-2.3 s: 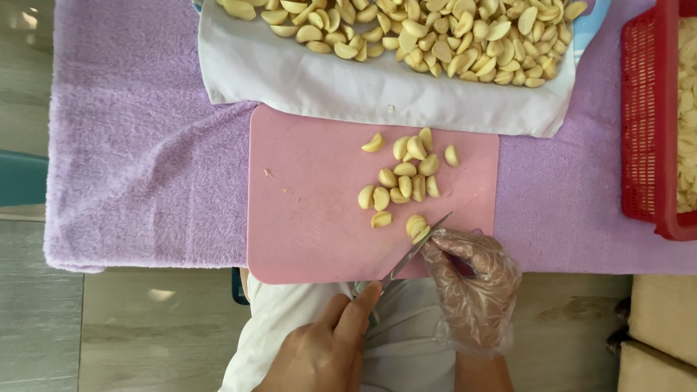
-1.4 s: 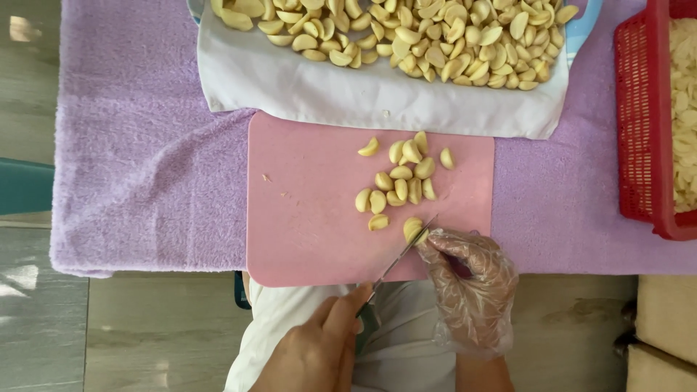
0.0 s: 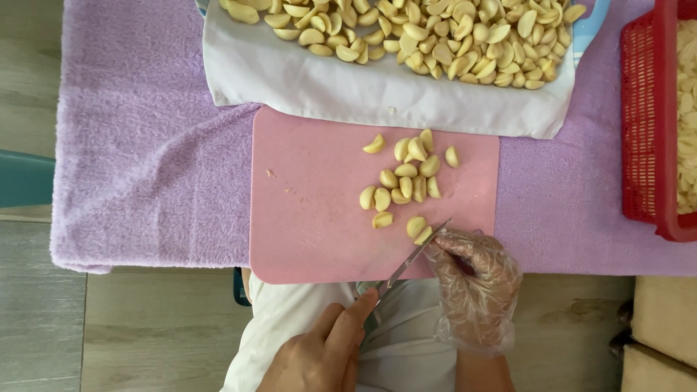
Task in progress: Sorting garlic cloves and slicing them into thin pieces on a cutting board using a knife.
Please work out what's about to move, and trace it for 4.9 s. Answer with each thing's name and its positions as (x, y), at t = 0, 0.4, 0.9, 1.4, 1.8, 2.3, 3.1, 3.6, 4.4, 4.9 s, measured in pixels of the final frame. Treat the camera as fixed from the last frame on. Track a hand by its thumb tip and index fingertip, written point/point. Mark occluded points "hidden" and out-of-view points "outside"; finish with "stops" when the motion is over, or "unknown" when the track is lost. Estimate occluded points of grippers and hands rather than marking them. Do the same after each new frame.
small knife with dark handle: (406, 265) (408, 265) (408, 259) (402, 265) (407, 257) (402, 260) (399, 263) (380, 257) (390, 271) (395, 270)
peeled garlic clove: (425, 235) (425, 235) (425, 235) (424, 236) (424, 237) (438, 235) (469, 178) (488, 143) stops
peeled garlic clove: (452, 157) (452, 157) (452, 157) (452, 157) (452, 157) (452, 157) (452, 157) (442, 176) (454, 228) (442, 239)
left hand: (347, 336)/(368, 293) (348, 337)/(368, 291) (350, 336)/(371, 286) (341, 335)/(367, 289) (348, 336)/(374, 279) (351, 312)/(372, 277) (351, 302)/(370, 288) (340, 303)/(358, 280) (348, 328)/(361, 297) (355, 330)/(366, 295)
right hand: (427, 247)/(439, 239) (428, 248)/(439, 240) (428, 246)/(438, 240) (427, 248)/(438, 243) (429, 248)/(437, 240) (434, 253)/(440, 243) (494, 156)/(493, 139) (470, 187)/(469, 166) (464, 244)/(468, 227) (454, 254)/(457, 242)

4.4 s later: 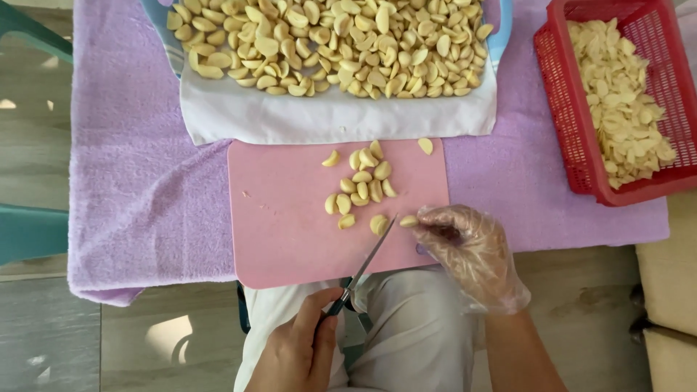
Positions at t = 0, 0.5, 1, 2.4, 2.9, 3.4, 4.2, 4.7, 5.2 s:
small knife with dark handle: (363, 268) (366, 267) (371, 263) (370, 257) (373, 264) (374, 263) (373, 258) (376, 254) (375, 262)
peeled garlic clove: (408, 221) (399, 231) stops
left hand: (330, 323)/(339, 295) (336, 324)/(343, 292) (335, 326)/(347, 291) (330, 319)/(347, 285) (329, 327)/(351, 291) (325, 324)/(352, 289) (316, 329)/(351, 284) (341, 315)/(354, 279) (328, 324)/(351, 290)
right hand: (416, 233)/(418, 218) (409, 243)/(409, 231) (400, 240)/(405, 224) (398, 237)/(404, 226) (399, 237)/(406, 227) stops

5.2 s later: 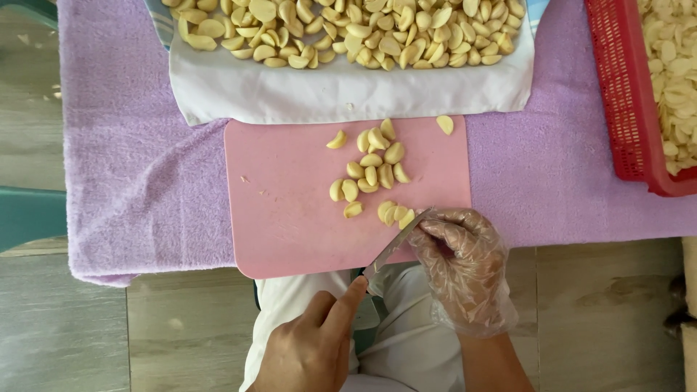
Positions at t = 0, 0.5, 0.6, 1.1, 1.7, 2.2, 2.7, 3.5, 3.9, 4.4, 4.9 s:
small knife with dark handle: (386, 253) (385, 251) (391, 243) (392, 238) (388, 254) (390, 251) (390, 247) (387, 241) (393, 251) stops
left hand: (333, 316)/(358, 283) (335, 314)/(360, 277) (341, 305)/(364, 272) (345, 301)/(367, 265) (341, 317)/(360, 282) (338, 316)/(362, 279) (339, 309)/(365, 274) (349, 293)/(363, 264) (341, 316)/(363, 279) stops

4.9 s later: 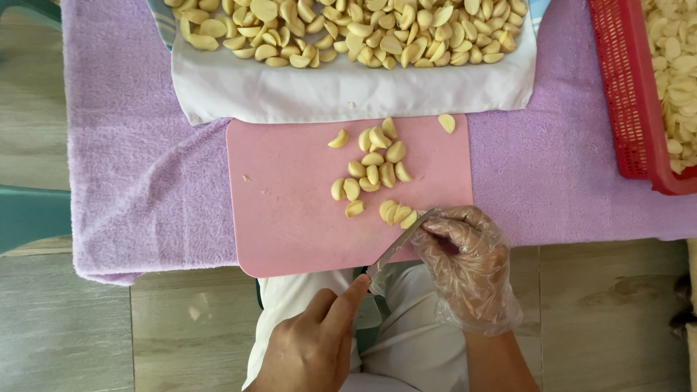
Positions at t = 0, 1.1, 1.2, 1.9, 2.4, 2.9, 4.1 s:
small knife with dark handle: (390, 252) (392, 242) (386, 249) (395, 246) (386, 247) (378, 251) (373, 249)
peeled garlic clove: (409, 220) (408, 218) (408, 219) (413, 221) (408, 221) (420, 211) (442, 130)
left hand: (340, 318)/(360, 280) (338, 305)/(366, 270) (330, 311)/(361, 275) (345, 312)/(367, 274) (342, 311)/(360, 276) (343, 300)/(356, 267) (338, 294)/(353, 268)
right hand: (416, 229)/(423, 220) (414, 229)/(422, 220) (416, 228)/(423, 220) (416, 226)/(425, 222) (420, 226)/(424, 217) (421, 220)/(431, 201) (408, 177)/(407, 167)

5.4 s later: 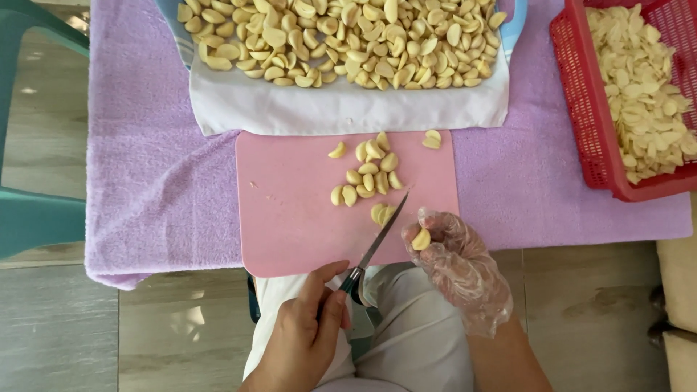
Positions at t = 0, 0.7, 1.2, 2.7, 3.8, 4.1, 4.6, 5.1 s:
small knife with dark handle: (370, 252) (370, 250) (376, 257) (381, 264) (389, 248) (385, 246) (379, 253) (327, 254)
peeled garlic clove: (420, 240) (416, 232) (409, 226) stops
small garlic scrap: hidden hidden hidden hidden hidden hidden (392, 234) (348, 219)
left hand: (337, 298)/(346, 267) (340, 304)/(345, 270) (347, 311)/(353, 279) (339, 317)/(354, 287) (353, 304)/(365, 270) (350, 303)/(359, 269) (338, 315)/(350, 280) (297, 314)/(305, 279)
right hand: (437, 250)/(431, 222) (414, 246)/(418, 223) (408, 238)/(415, 223) (413, 240)/(417, 234) stops

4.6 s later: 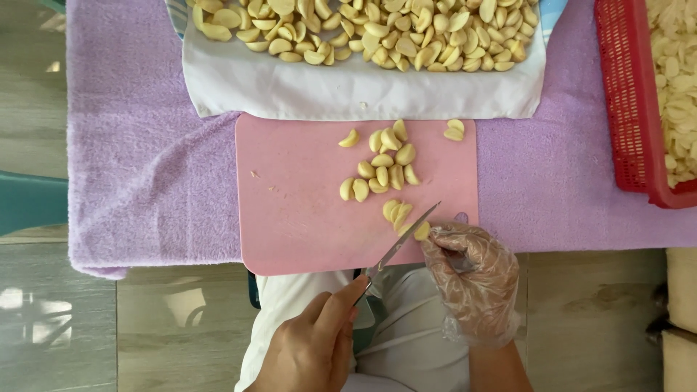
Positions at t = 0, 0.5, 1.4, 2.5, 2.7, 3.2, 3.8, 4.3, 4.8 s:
small knife with dark handle: (391, 253) (336, 254) outside (219, 252) (206, 253) outside outside (212, 272) (395, 254)
peeled garlic clove: (421, 231) (422, 232) (418, 229) (419, 226) (422, 229) (424, 209) (426, 207) (402, 232) (413, 227)
small garlic scrap: (404, 230) (357, 212) (283, 186) (283, 185) (281, 171) hidden hidden hidden hidden
left hand: (344, 318)/(359, 281) (301, 319)/(311, 281) outside (185, 338)/(194, 302) (161, 316)/(179, 288) outside outside (192, 299)/(201, 265) (362, 310)/(370, 277)
right hand: (426, 244)/(435, 242) (425, 244)/(434, 239) (422, 240)/(430, 233) (424, 241)/(433, 227) (427, 241)/(434, 228) (424, 213)/(436, 206) (427, 220)/(436, 208) (408, 242)/(415, 234) (420, 241)/(428, 233)

